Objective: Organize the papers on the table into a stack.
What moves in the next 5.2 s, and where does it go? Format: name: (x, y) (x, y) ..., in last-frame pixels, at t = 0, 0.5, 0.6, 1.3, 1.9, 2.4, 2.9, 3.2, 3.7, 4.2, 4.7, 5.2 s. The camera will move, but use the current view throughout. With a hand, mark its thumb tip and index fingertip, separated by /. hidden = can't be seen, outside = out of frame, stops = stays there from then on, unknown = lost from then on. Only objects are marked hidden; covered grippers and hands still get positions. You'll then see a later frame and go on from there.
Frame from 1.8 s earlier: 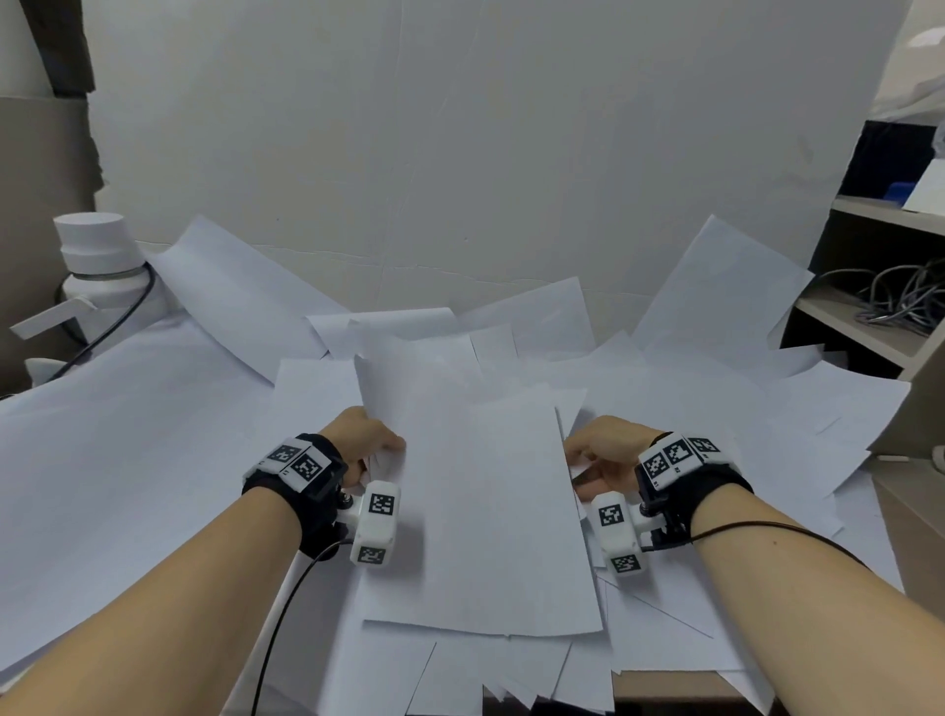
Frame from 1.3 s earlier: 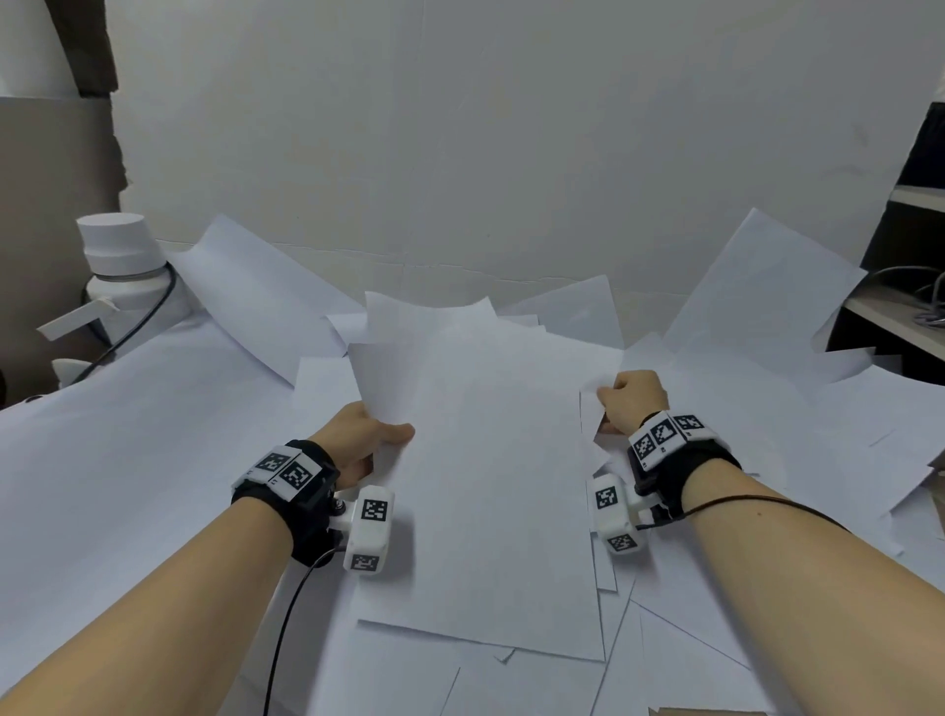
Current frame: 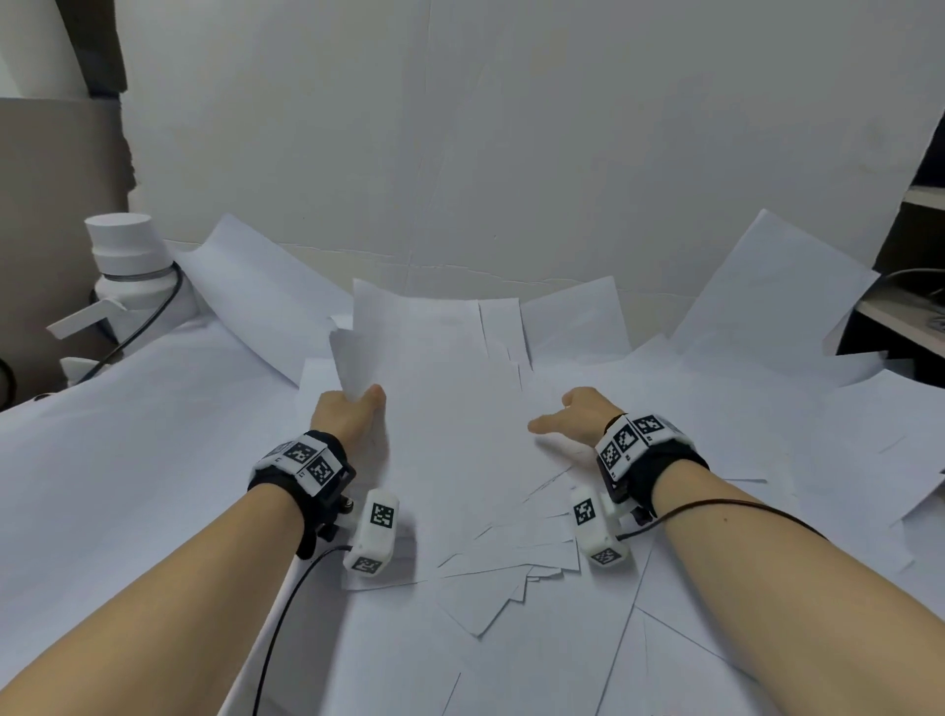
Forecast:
stack of white paper sheets: (450, 443) (454, 438) (447, 408) (430, 349) (423, 408) (436, 424) (472, 431) (469, 450) (456, 445) (486, 351) (503, 277) (508, 320)
left hand: (380, 388)/(373, 408) (398, 427)/(393, 403) (394, 404)/(389, 386) (362, 346)/(343, 351) (360, 380)/(347, 379) (362, 421)/(347, 424) (392, 391)/(395, 400) (428, 406)/(408, 421) (381, 438)/(387, 408) (404, 366)/(412, 337) (446, 299)/(424, 266) (474, 307)/(445, 252)
right hand: (530, 421)/(567, 402) (550, 419)/(569, 396) (550, 404)/(589, 387) (577, 400)/(572, 425) (582, 466)/(587, 457) (737, 256)/(724, 253) (577, 378)/(570, 402) (519, 505)/(509, 500) (564, 443)/(586, 447) (557, 353)/(574, 354) (586, 299)/(646, 262) (558, 341)/(583, 316)

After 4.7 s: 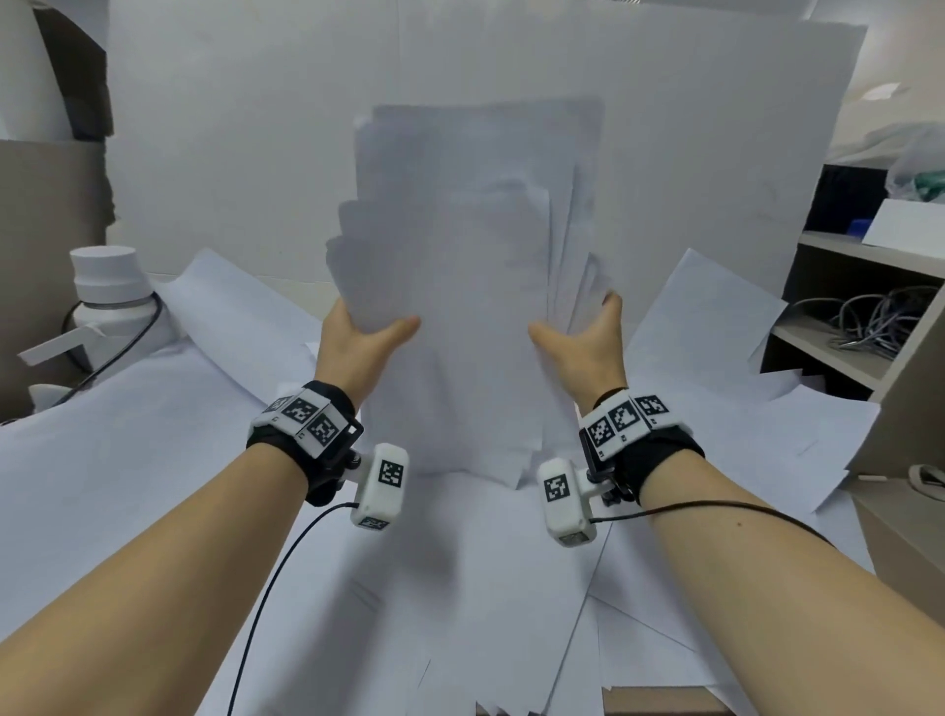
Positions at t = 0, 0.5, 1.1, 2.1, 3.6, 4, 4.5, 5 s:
stack of white paper sheets: (465, 303) (470, 339) (459, 326) (437, 259) (480, 377) (486, 404) (489, 391) (487, 401)
left hand: (415, 321)/(395, 293) (439, 327)/(413, 281) (430, 294)/(386, 253) (381, 285)/(372, 280) (397, 375)/(386, 342) (417, 383)/(402, 354) (416, 368)/(402, 341) (410, 356)/(384, 334)
right hand: (536, 320)/(586, 289) (514, 358)/(535, 336) (525, 338)/(550, 317) (526, 360)/(539, 338) (585, 388)/(583, 385) (573, 395)/(582, 374) (577, 364)/(649, 281) (595, 363)/(608, 324)

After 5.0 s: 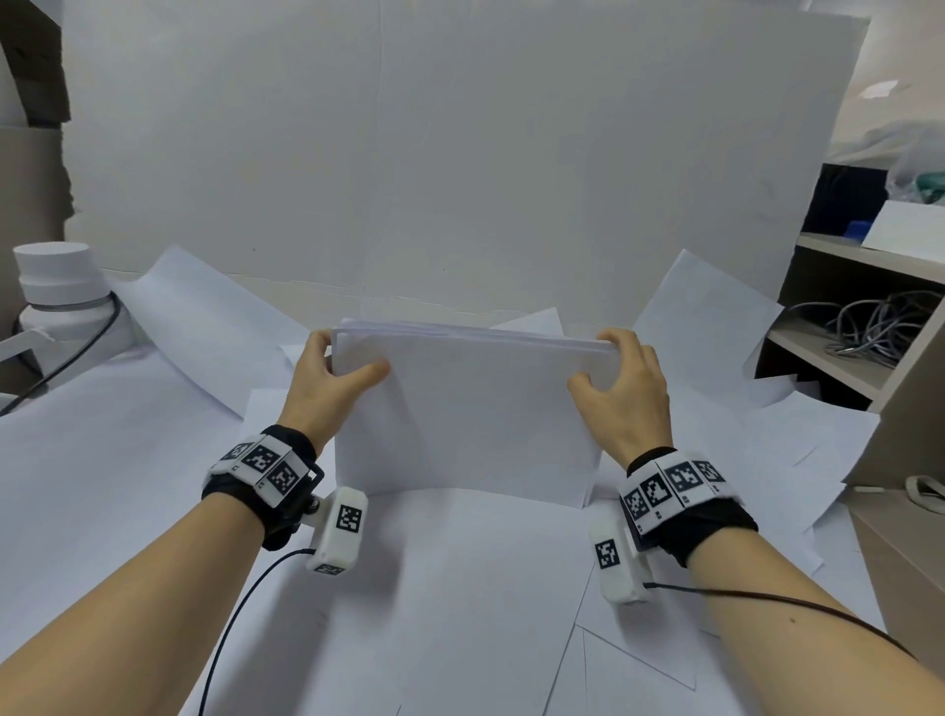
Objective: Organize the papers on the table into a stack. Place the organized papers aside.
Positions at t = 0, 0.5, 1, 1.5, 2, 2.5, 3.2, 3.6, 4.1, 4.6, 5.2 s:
stack of white paper sheets: (470, 413) (475, 398) (460, 409) (466, 408) (460, 403) (456, 404) (641, 336) (854, 395) outside outside outside
loose bunch of white paper sheets: (760, 472) (760, 472) (760, 472) (760, 472) (760, 472) (760, 472) (760, 472) (760, 472) (760, 472) (755, 526) (725, 488)
left hand: (386, 365)/(359, 341) (386, 365)/(374, 338) (381, 365)/(377, 305) (383, 375)/(363, 344) (358, 374)/(359, 380) (352, 334)/(360, 327) (502, 308)/(425, 284) (755, 446)/(739, 408) (921, 511)/(844, 525) (915, 698)/(763, 561) (735, 535)/(727, 517)
right hand: (584, 374)/(599, 331) (568, 382)/(572, 359) (567, 371)/(573, 324) (567, 395)/(564, 377) (556, 412)/(551, 402) (554, 408)/(543, 399) (770, 396)/(757, 363) outside outside outside outside

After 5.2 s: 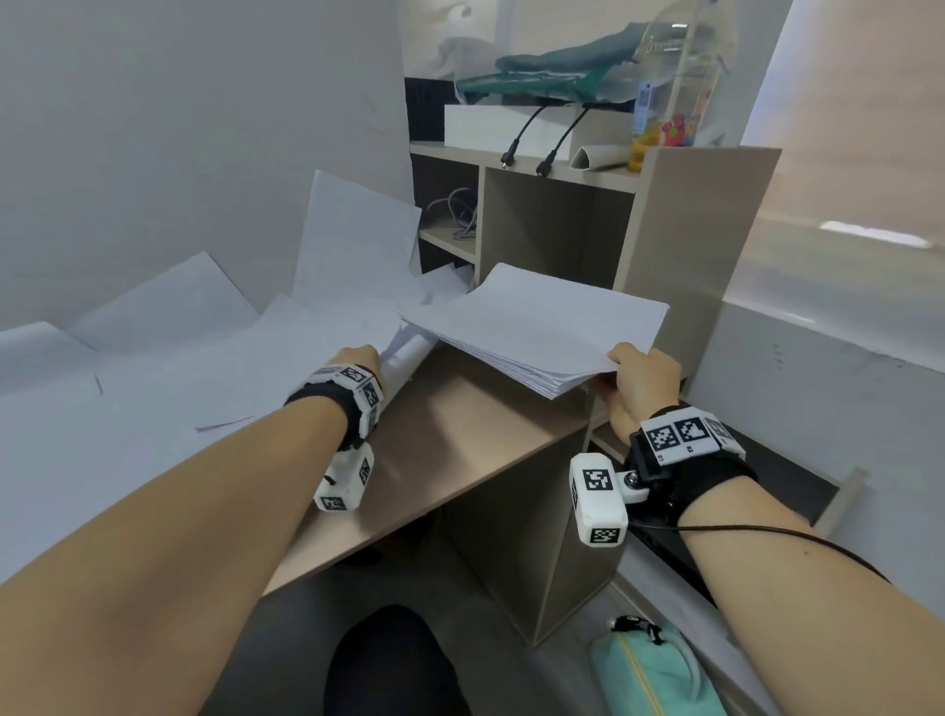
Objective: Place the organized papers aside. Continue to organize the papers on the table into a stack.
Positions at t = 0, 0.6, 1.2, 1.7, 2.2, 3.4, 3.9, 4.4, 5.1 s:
stack of white paper sheets: (539, 325) (489, 407) (507, 418) (478, 409) stops
loose bunch of white paper sheets: (362, 362) (329, 379) (344, 370) (272, 329) (134, 325) hidden (143, 438) (106, 456) outside
left hand: (369, 394)/(365, 383) (321, 379)/(313, 321) (321, 369)/(320, 357) (190, 308)/(166, 302) outside unknown
right hand: (611, 362)/(602, 343) (549, 435)/(550, 421) (572, 444)/(598, 454) (406, 363)/(408, 367) (322, 323)/(374, 352) unknown

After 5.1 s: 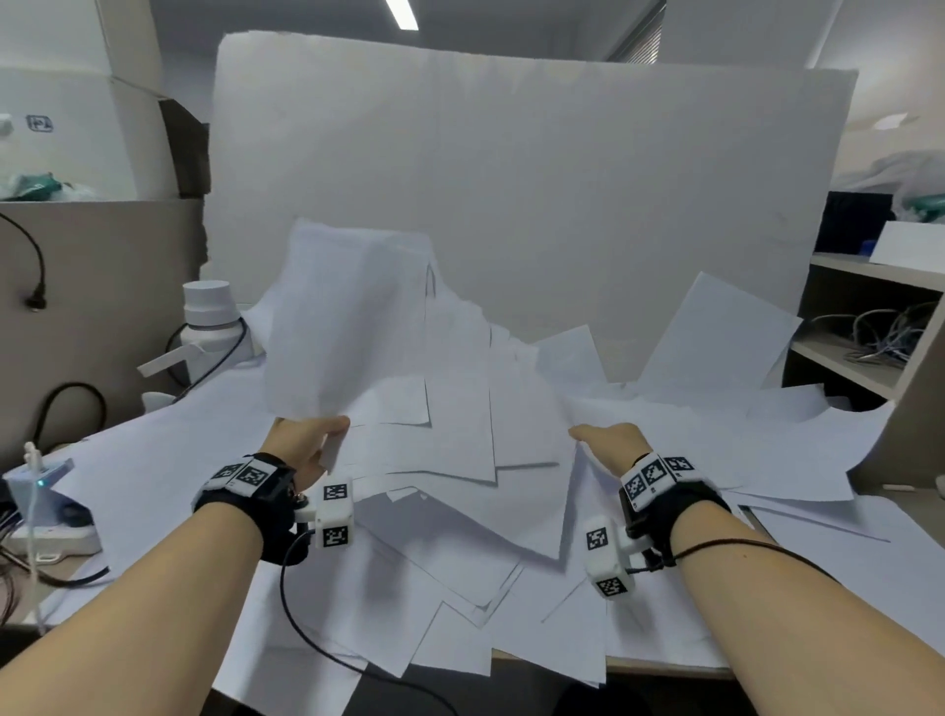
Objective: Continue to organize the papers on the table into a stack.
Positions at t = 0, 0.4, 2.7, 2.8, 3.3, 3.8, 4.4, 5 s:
loose bunch of white paper sheets: (431, 391) (446, 351) (460, 386) (462, 372) (465, 412) (466, 424) (449, 403) (447, 395)
left hand: (347, 429)/(341, 422) (374, 394)/(380, 404) (377, 399)/(398, 418) (389, 411)/(405, 427) (425, 436)/(431, 441) (428, 453)/(416, 457) (388, 436)/(381, 421) (391, 433)/(396, 427)
right hand: (571, 434)/(597, 444) (552, 380)/(553, 383) (540, 388)/(543, 384) (538, 365)/(542, 359) (546, 443)/(554, 435) (511, 456)/(519, 446) (553, 416)/(571, 430) (562, 374)/(580, 387)

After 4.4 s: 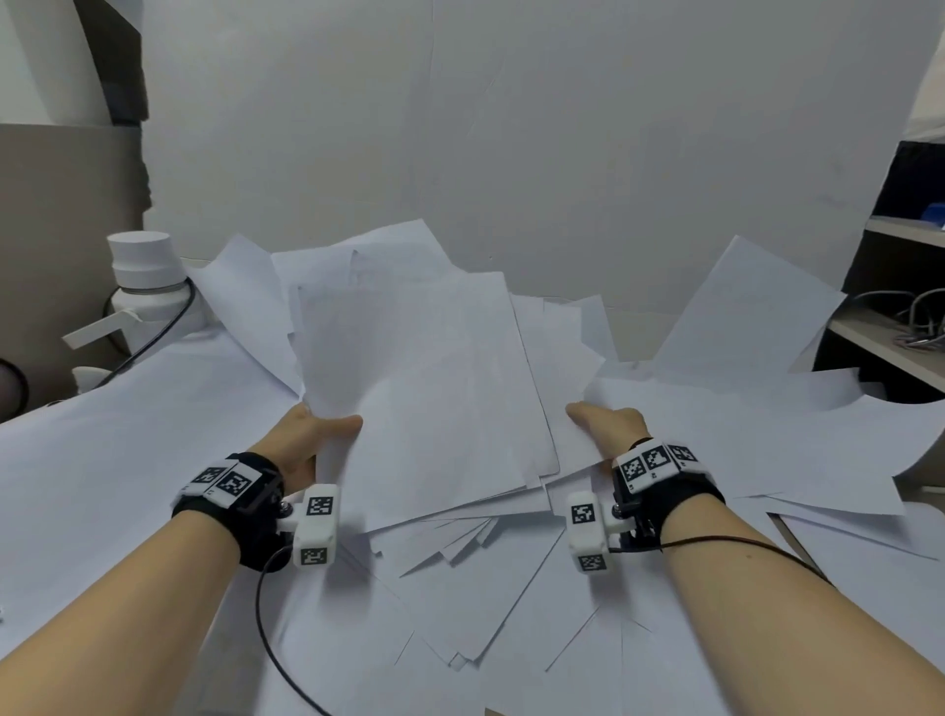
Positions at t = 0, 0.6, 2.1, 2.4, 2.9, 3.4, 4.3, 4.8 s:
loose bunch of white paper sheets: (440, 391) (438, 384) (506, 376) (497, 418) (479, 441) (496, 452) (521, 452) (507, 453)
left hand: (367, 431)/(360, 411) (370, 427)/(377, 419) (415, 470)/(418, 469) (442, 450)/(447, 457) (428, 456)/(433, 456) (423, 461)/(432, 458) (452, 438)/(448, 453) (468, 475)/(462, 482)
right hand: (562, 409)/(582, 423) (577, 361)/(600, 380) (633, 352)/(652, 358) (580, 447)/(584, 454) (524, 502)/(518, 489) (609, 466)/(607, 464) (619, 454)/(604, 435) (531, 521)/(516, 507)

